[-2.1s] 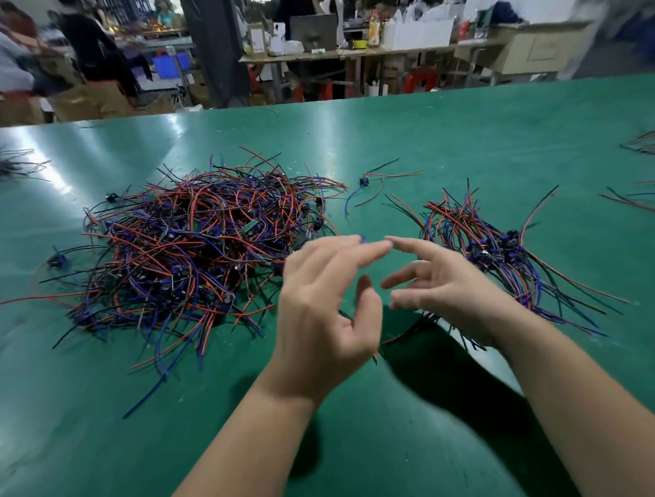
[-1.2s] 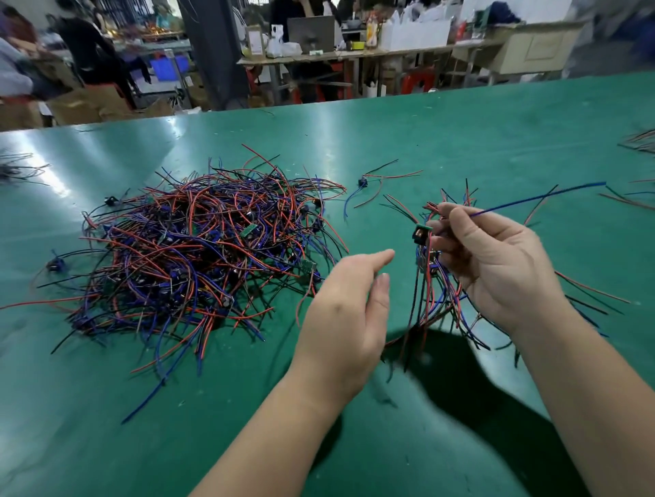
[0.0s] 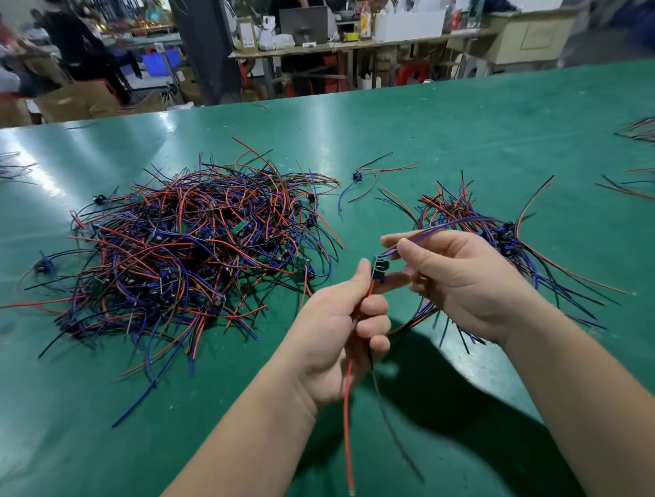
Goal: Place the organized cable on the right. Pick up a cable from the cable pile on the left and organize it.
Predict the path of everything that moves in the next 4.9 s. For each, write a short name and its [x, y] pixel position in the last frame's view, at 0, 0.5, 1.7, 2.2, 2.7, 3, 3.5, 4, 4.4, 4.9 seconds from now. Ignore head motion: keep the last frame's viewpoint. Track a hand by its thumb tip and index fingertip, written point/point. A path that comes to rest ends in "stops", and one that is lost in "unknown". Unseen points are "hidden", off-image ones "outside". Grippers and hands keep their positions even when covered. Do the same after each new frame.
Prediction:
small circuit module with red, black and blue wires: [380, 270] [397, 300] [377, 239] [420, 266] [426, 357] [410, 315] [379, 268] [507, 205] [479, 255] hidden
left hand: [374, 257]/[411, 277] [396, 277]/[410, 293] [373, 247]/[372, 240] [392, 286]/[401, 266] [436, 340]/[427, 341] [426, 302]/[417, 304] [377, 258]/[386, 270] [282, 229]/[300, 231] [319, 294]/[286, 319] [408, 287]/[396, 301]
right hand: [399, 249]/[379, 250] [391, 269]/[387, 268] [377, 300]/[365, 268] [417, 236]/[406, 220] [454, 217]/[460, 216] [526, 191]/[540, 182] [376, 281]/[378, 261] [503, 209]/[502, 197] [486, 261]/[481, 262] [402, 235]/[377, 250]

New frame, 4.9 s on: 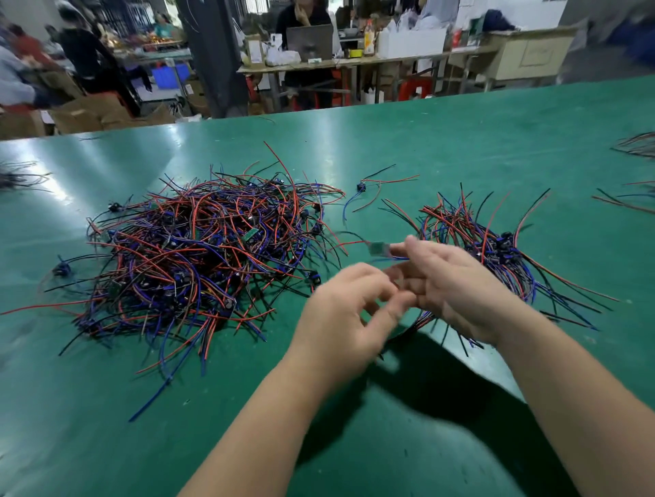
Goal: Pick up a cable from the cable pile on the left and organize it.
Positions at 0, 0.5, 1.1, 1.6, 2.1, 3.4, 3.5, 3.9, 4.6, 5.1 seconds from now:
small circuit module with red, black and blue wires: [378, 249] [374, 264] [376, 280] [330, 250] [333, 244] [404, 360] [405, 362] [370, 261] [403, 282] [420, 339]
left hand: [409, 292]/[398, 305] [374, 266]/[386, 274] [378, 285]/[363, 272] [334, 254]/[326, 237] [326, 242]/[338, 224] [418, 346]/[426, 341] [416, 350]/[436, 340] [389, 279]/[364, 262] [417, 301]/[390, 289] [430, 351]/[423, 328]
right hand: [404, 243]/[380, 258] [382, 287]/[390, 255] [379, 275]/[376, 257] [381, 266]/[373, 271] [437, 233]/[390, 259] [447, 222]/[440, 229] [445, 220]/[439, 230] [409, 275]/[396, 263] [400, 273]/[402, 269] [424, 246]/[423, 248]

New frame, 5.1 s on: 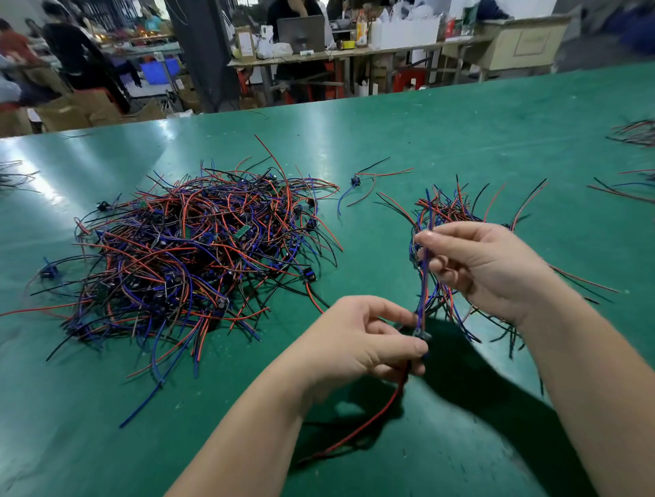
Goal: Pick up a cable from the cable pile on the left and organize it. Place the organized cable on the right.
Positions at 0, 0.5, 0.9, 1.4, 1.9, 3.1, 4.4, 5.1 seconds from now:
small circuit module with red, black and blue wires: [418, 335] [417, 341] [375, 289] [481, 212] [483, 262] hidden hidden hidden
small circuit module with red, black and blue wires: [308, 274] [308, 274] [308, 274] [309, 274] [309, 274] [314, 278] [392, 273] [415, 315]
left hand: [428, 348]/[420, 324] [428, 346]/[436, 329] [377, 289]/[382, 280] [354, 274]/[368, 269] [316, 289]/[309, 268] [315, 284]/[305, 284] [411, 295]/[394, 274] [427, 323]/[421, 319]
right hand: [420, 240]/[419, 241] [472, 209]/[470, 217] [366, 298]/[363, 283] [477, 209]/[481, 200] [479, 257]/[489, 269] [383, 280]/[374, 284] [396, 237]/[377, 269] [437, 222]/[443, 224]

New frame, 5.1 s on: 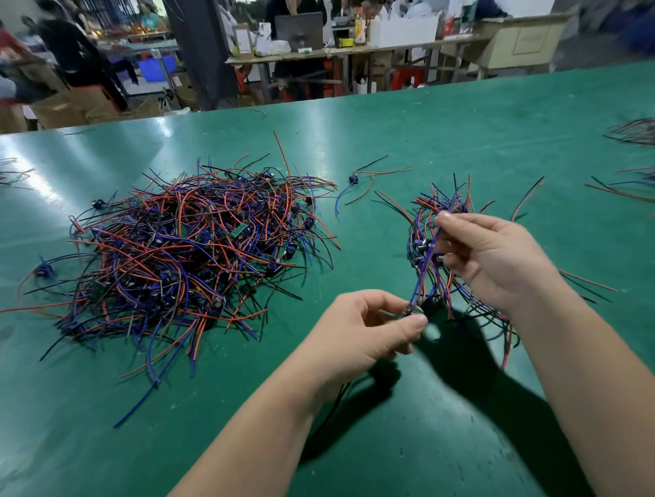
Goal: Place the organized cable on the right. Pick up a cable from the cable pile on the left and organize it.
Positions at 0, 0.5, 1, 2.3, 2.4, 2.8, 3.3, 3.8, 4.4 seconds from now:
small circuit module with red, black and blue wires: [411, 314] [428, 331] [374, 248] [396, 319] [370, 286] [374, 270] [519, 219] [487, 244] hidden
small circuit module with red, black and blue wires: hidden hidden hidden hidden hidden hidden hidden [264, 271] [318, 258]
left hand: [424, 322]/[418, 318] [441, 348]/[435, 346] [372, 255]/[368, 270] [394, 321]/[401, 323] [372, 284]/[374, 285] [372, 270]/[384, 273] [350, 274]/[367, 278] [292, 292]/[281, 266] [319, 256]/[322, 242]
right hand: [434, 220]/[441, 222] [440, 209]/[427, 241] [397, 253]/[387, 247] [504, 199]/[508, 190] [479, 203]/[482, 193] [366, 285]/[368, 270] [516, 225]/[518, 213] [486, 237]/[481, 236] [404, 252]/[396, 252]

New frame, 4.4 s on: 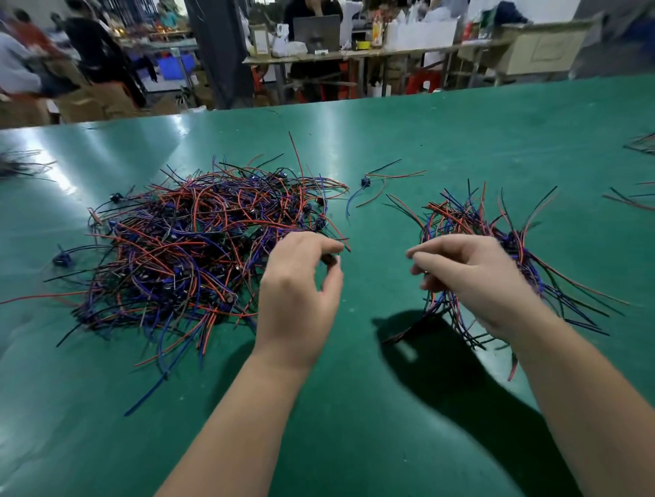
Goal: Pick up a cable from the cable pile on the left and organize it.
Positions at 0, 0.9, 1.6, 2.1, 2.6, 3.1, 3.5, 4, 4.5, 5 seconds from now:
small circuit module with red, black and blue wires: [329, 259] [391, 276] [314, 228] [326, 228] [365, 261] [398, 296] [400, 287] [406, 291] [392, 304] [402, 278]
left hand: [330, 258]/[334, 244] [388, 286]/[388, 231] [315, 230]/[312, 231] [338, 236]/[331, 237] [380, 273]/[356, 271] [398, 312]/[390, 305] [409, 286]/[387, 289] [417, 305]/[409, 292] [407, 310]/[404, 293] [410, 294]/[401, 283]
right hand: [415, 257]/[406, 257] [412, 253]/[414, 249] [428, 237]/[408, 225] [432, 236]/[413, 230] [411, 238]/[400, 269] [389, 280]/[391, 279] [397, 269]/[395, 264] [419, 248]/[408, 237] [389, 285]/[385, 266] [409, 256]/[397, 251]

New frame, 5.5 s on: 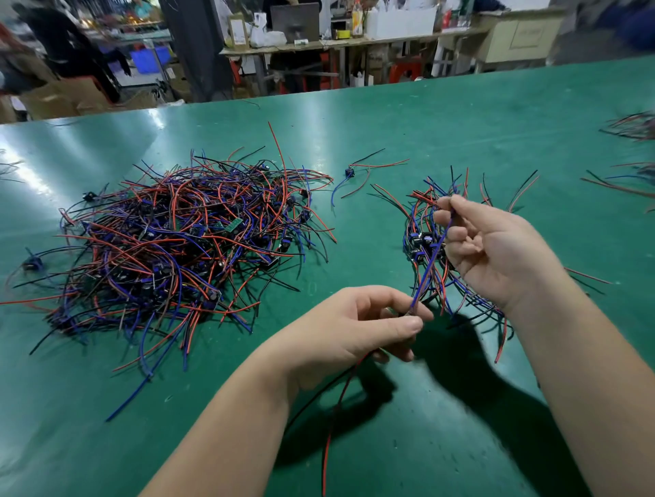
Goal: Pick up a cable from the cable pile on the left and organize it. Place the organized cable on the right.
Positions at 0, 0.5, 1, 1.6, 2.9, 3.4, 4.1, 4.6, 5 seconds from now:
small circuit module with red, black and blue wires: [407, 319] [389, 308] [326, 243] [413, 244] [388, 253] [357, 186] [338, 168] stops
small circuit module with red, black and blue wires: hidden hidden hidden hidden hidden hidden [253, 253] [206, 159] [326, 212]
left hand: [422, 324]/[435, 322] [411, 303]/[411, 300] [347, 240]/[326, 241] [370, 327]/[427, 312] [364, 248]/[380, 272] [332, 273]/[334, 266] [324, 296]/[318, 277] [305, 273]/[325, 258] [334, 225]/[316, 206]
right hand: [445, 198]/[440, 203] [455, 201]/[443, 210] [373, 262]/[352, 245] [424, 216]/[408, 205] [421, 212]/[417, 215] [380, 162]/[383, 161] [267, 250]/[239, 247] [265, 175]/[262, 174] [348, 256]/[338, 256]

